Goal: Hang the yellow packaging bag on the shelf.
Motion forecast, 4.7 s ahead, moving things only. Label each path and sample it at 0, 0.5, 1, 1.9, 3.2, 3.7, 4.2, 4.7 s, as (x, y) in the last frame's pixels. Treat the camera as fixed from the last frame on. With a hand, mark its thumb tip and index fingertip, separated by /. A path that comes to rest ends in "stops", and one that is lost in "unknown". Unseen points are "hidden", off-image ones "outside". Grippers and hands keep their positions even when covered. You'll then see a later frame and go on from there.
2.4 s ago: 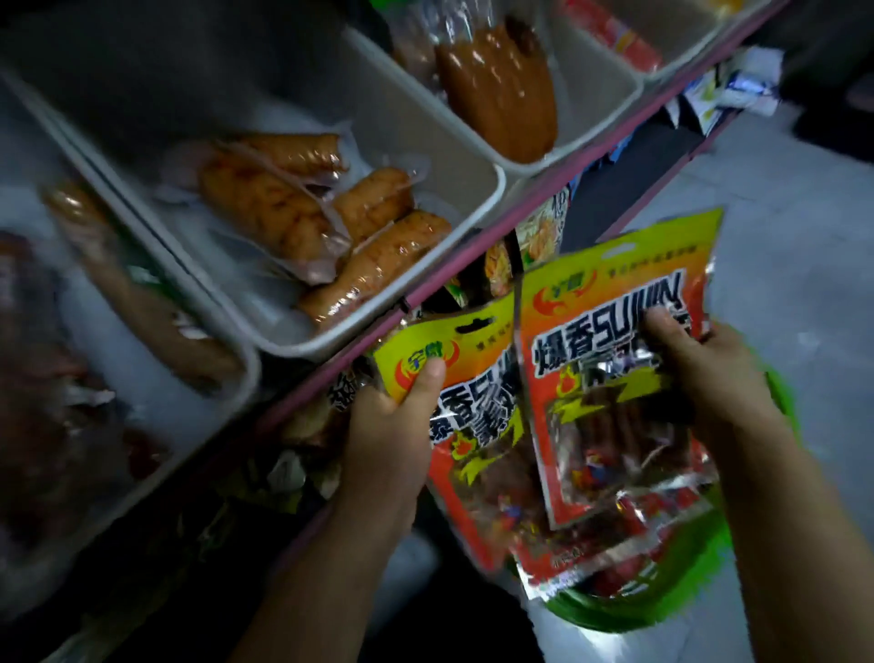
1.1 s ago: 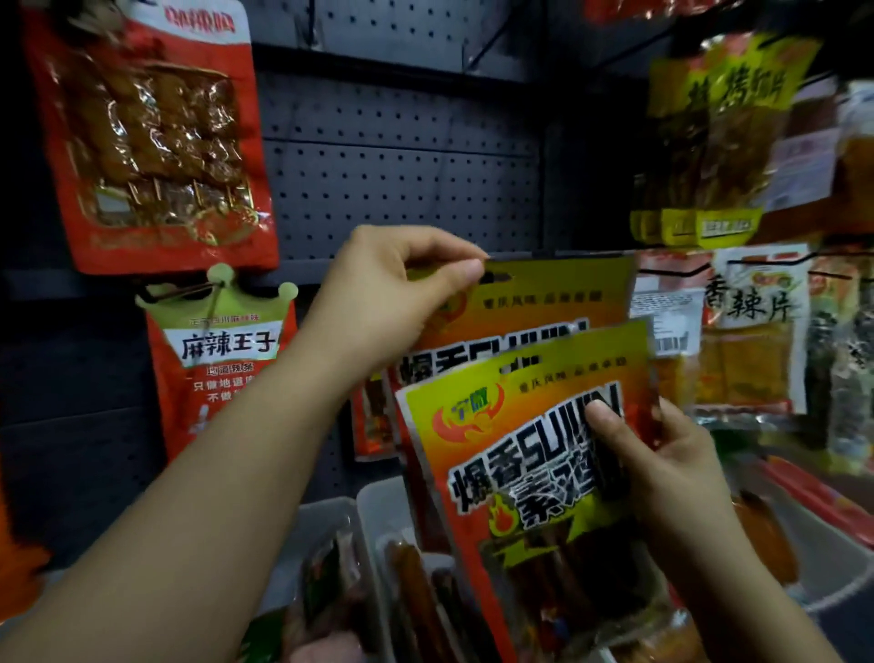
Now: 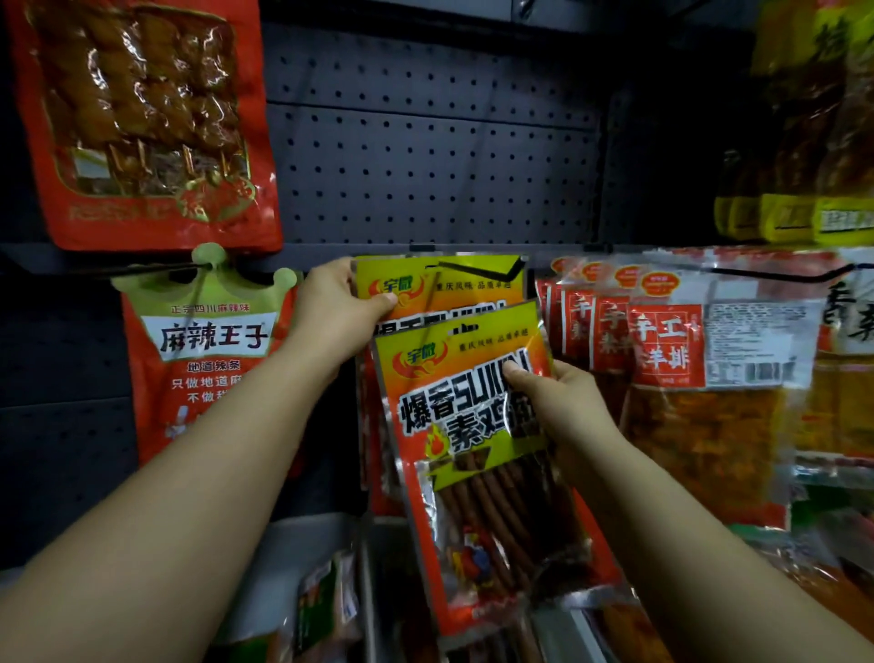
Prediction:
yellow and orange snack bag: (440, 317) (443, 318) (419, 315) hidden hidden hidden hidden hidden
yellow and orange snack bag: (489, 468) (492, 447) (503, 480) (501, 472) (426, 367) (422, 362) (404, 366) (404, 366)
left hand: (395, 292)/(387, 282) (391, 294)/(380, 286) (436, 279)/(399, 253) (464, 271)/(466, 281) (382, 342)/(362, 333) (376, 431)/(353, 417) outside outside
right hand: (504, 363)/(500, 366) (508, 355)/(506, 366) (537, 375)/(528, 387) (591, 328)/(560, 354) (473, 362)/(480, 361) (474, 430)/(486, 440) outside outside

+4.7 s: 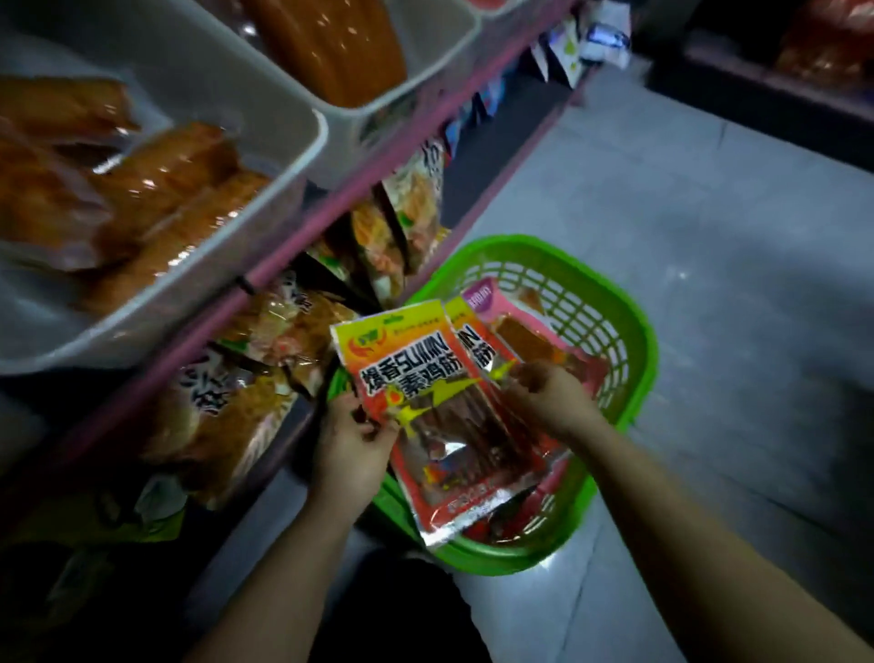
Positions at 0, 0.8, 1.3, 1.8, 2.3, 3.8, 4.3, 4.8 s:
yellow and orange snack bag: (434, 417) (371, 462) (321, 432) hidden hidden hidden hidden hidden
yellow and orange snack bag: (498, 383) (457, 414) (499, 360) hidden hidden hidden hidden hidden
left hand: (393, 424)/(372, 397) (315, 424)/(311, 419) (294, 402)/(324, 394) unknown
right hand: (503, 385)/(509, 382) (422, 366)/(439, 379) (500, 286)/(495, 300) unknown

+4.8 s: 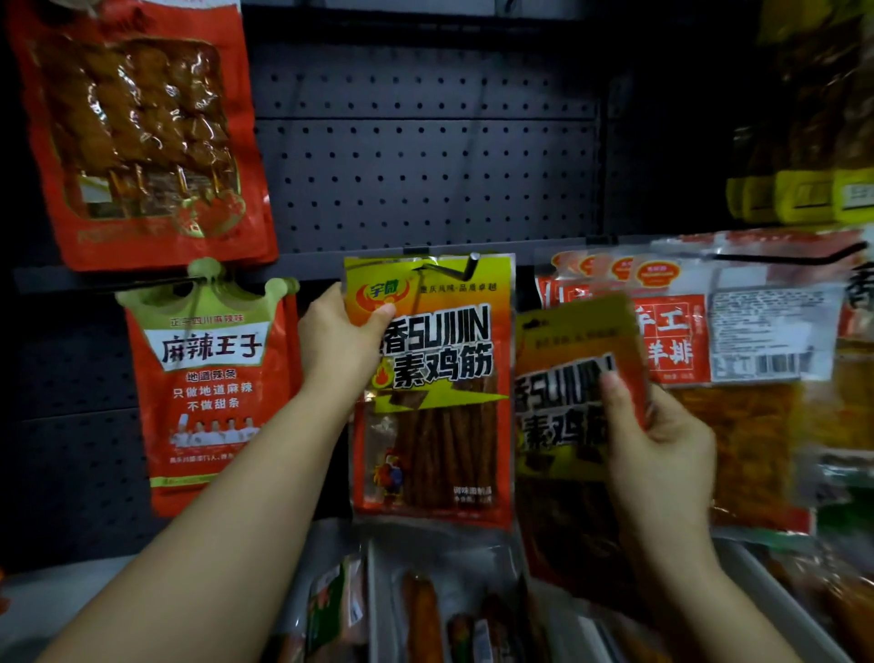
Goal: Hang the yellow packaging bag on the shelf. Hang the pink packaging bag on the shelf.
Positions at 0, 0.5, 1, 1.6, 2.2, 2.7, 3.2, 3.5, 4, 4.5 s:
yellow and orange snack bag: (432, 390) (389, 398) (389, 398) hidden hidden hidden hidden hidden hidden hidden
yellow and orange snack bag: (580, 458) (563, 470) (454, 522) (453, 492) (434, 402) (430, 387) (424, 377) (424, 375) (418, 388) (418, 388)
left hand: (385, 298)/(375, 292) (375, 284)/(359, 278) (410, 294)/(383, 285) (380, 274)/(361, 263) (391, 334)/(384, 329) (407, 381)/(335, 330) (420, 383)/(341, 327) (419, 429)/(343, 366) (435, 493)/(411, 438) outside
right hand: (605, 373)/(583, 400) (650, 343)/(618, 374) (578, 347)/(548, 363) (551, 296)/(540, 337) (501, 358)/(495, 378) (469, 396)/(498, 363) (454, 392)/(492, 347) (446, 436)/(493, 381) (480, 509)/(527, 458) outside

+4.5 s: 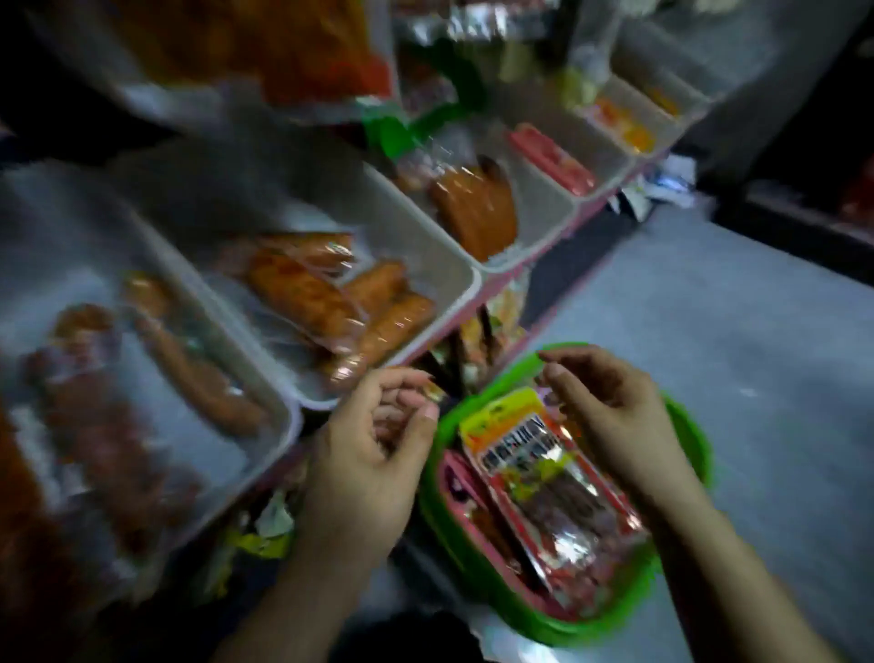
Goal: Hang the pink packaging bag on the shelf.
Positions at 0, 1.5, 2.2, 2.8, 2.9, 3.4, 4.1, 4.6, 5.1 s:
yellow and orange snack bag: (549, 495) (453, 501) (458, 494) (74, 351) outside hidden hidden hidden outside
pink snack bag with cartoon girl: hidden (562, 465) (550, 489) (461, 316) (357, 266) hidden hidden outside outside
left hand: (433, 409)/(440, 382) (425, 464)/(417, 454) (428, 443)/(433, 430) outside/(13, 237) outside unknown
right hand: (541, 369)/(529, 368) (532, 458)/(545, 468) (536, 423)/(548, 430) (403, 235)/(399, 273) (217, 119)/(264, 201) unknown

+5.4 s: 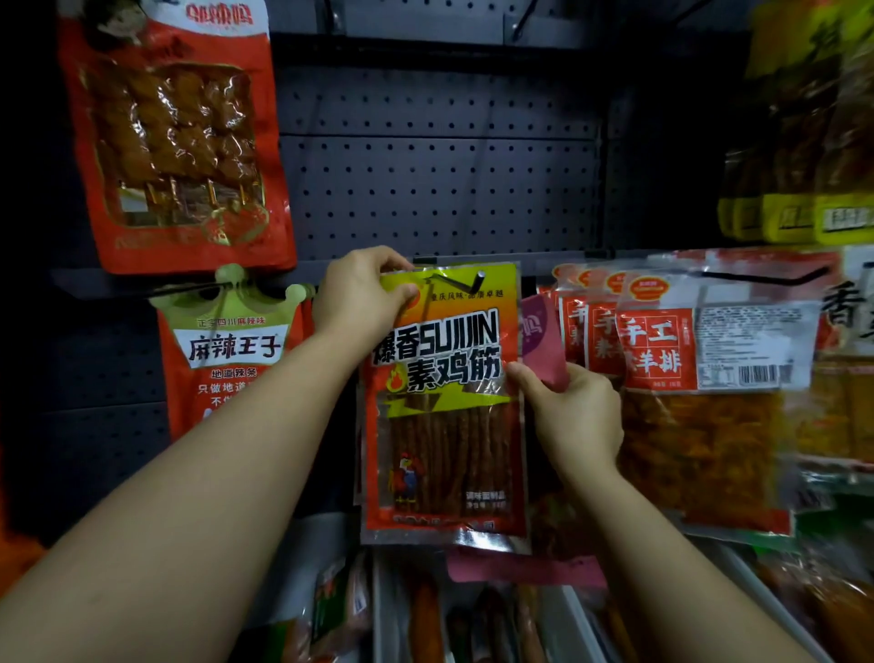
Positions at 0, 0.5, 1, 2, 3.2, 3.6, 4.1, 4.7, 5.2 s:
yellow and orange snack bag: (445, 407) (427, 397) (430, 395) (440, 356) stops
pink snack bag with cartoon girl: (539, 437) (597, 518) (584, 523) (341, 477) hidden outside outside outside (331, 106)
left hand: (414, 281)/(410, 265) (473, 317)/(453, 265) (450, 349)/(412, 272) (310, 373)/(322, 354) outside outside outside (226, 4)/outside (276, 84)/(264, 79)
right hand: (513, 351)/(523, 375) (608, 425)/(617, 458) (619, 417)/(621, 419) (423, 422)/(413, 421) outside outside outside outside (387, 93)/(393, 112)

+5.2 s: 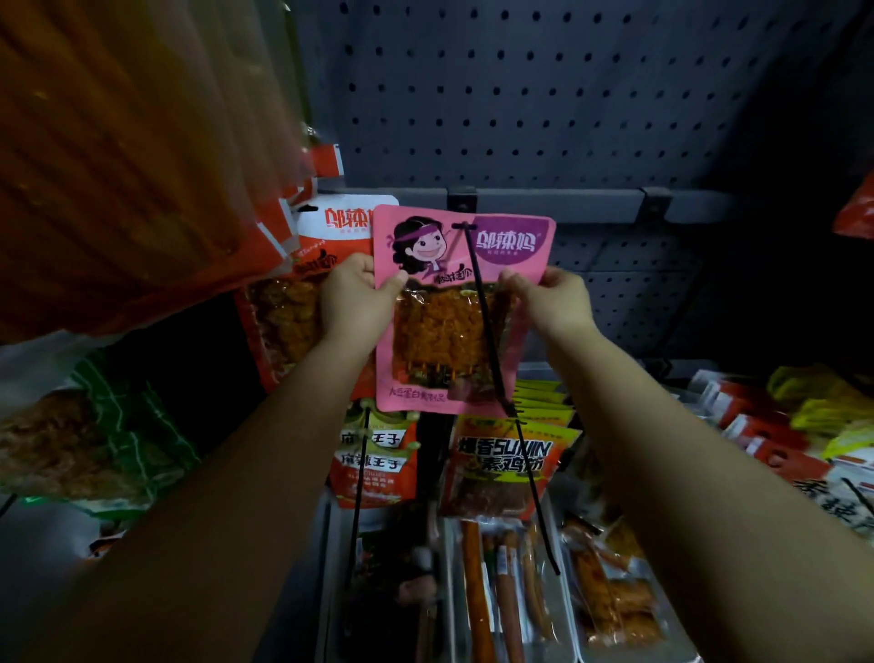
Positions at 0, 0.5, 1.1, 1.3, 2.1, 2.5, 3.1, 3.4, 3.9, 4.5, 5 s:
pink snack bag with cartoon girl: outside outside outside outside outside outside outside outside outside (565, 642) (554, 626)
pink snack bag with cartoon girl: hidden hidden outside outside outside outside outside outside outside (438, 533) (452, 553)
left hand: (402, 270)/(394, 275) (380, 327)/(355, 316) outside outside outside outside outside outside outside/(564, 596) (385, 532)/(421, 495) (397, 452)/(405, 448)
right hand: (503, 269)/(504, 274) (522, 323)/(540, 318) outside outside outside outside outside outside outside/(805, 647) (637, 580)/(636, 606) (622, 573)/(619, 571)

